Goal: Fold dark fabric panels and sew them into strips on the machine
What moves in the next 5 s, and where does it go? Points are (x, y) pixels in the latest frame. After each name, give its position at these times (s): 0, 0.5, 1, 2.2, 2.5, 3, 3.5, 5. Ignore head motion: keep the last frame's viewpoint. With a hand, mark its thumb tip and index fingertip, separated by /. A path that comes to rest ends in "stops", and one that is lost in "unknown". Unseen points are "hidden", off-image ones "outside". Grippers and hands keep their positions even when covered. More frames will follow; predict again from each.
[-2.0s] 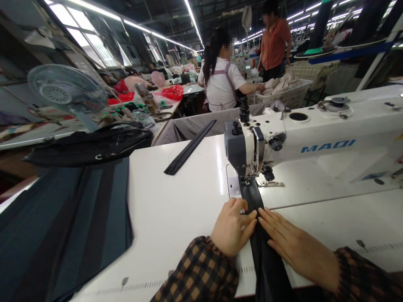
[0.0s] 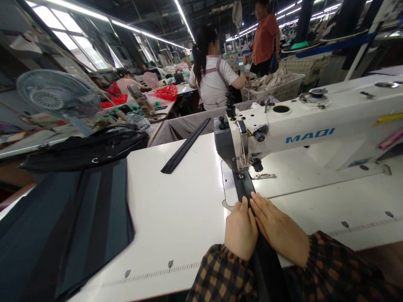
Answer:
dark folded fabric strip: (258, 231) (251, 223) (253, 217) (247, 200) (248, 214) (249, 215) (248, 207) (245, 191)
left hand: (249, 211)/(247, 198) (241, 210)/(248, 197) (243, 215)/(246, 194) (245, 223)/(245, 197) (242, 203)/(249, 199) (243, 205)/(245, 189) (246, 203)/(247, 188) (244, 214)/(249, 210)
right hand: (259, 220)/(249, 202) (255, 221)/(249, 200) (255, 217)/(246, 197) (256, 216)/(243, 199) (254, 219)/(245, 202) (253, 221)/(246, 205) (254, 214)/(245, 201) (258, 210)/(255, 212)

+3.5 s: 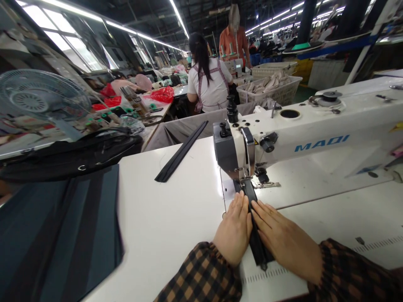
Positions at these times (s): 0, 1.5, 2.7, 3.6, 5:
dark folded fabric strip: (253, 221) (250, 202) (249, 196) (248, 193) hidden
left hand: (251, 217)/(251, 199) (248, 230)/(255, 225) (246, 212)/(250, 201) (245, 209)/(249, 206) (234, 199)/(243, 190)
right hand: (260, 231)/(250, 214) (265, 225)/(261, 227) (260, 214)/(252, 214) (258, 207)/(254, 210) (256, 201)/(248, 197)

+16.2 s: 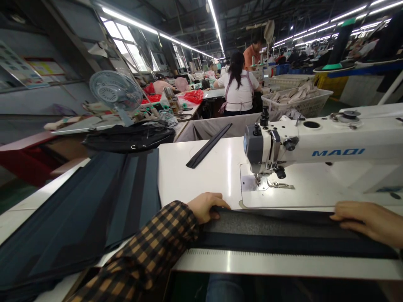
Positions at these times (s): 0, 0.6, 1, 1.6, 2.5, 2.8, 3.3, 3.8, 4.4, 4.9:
dark fabric panel with gray padding: (286, 232) (273, 251) (269, 256) (277, 236) (277, 227) (277, 227) (278, 236) (266, 246) (270, 249) (272, 249)
left hand: (216, 218)/(229, 211) (211, 219)/(223, 208) (261, 237)/(272, 229) (279, 240)/(283, 232) (280, 238)/(281, 229) (278, 235)/(283, 218) (276, 236)/(284, 219) (254, 223)/(256, 224) (254, 217)/(256, 218) (257, 217)/(255, 217)

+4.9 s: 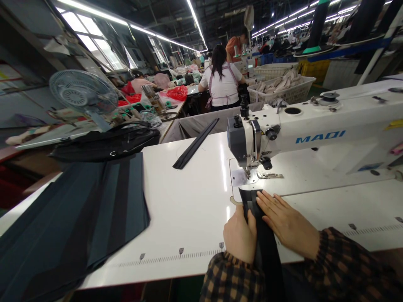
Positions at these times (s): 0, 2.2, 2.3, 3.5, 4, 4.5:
dark fabric panel with gray padding: (264, 243) (262, 218) (265, 221) (273, 268) (275, 259) (274, 240)
right hand: (265, 219)/(256, 201) (257, 193)/(247, 180) (258, 196)/(249, 184) outside/(301, 281) outside (301, 280)/(301, 295)

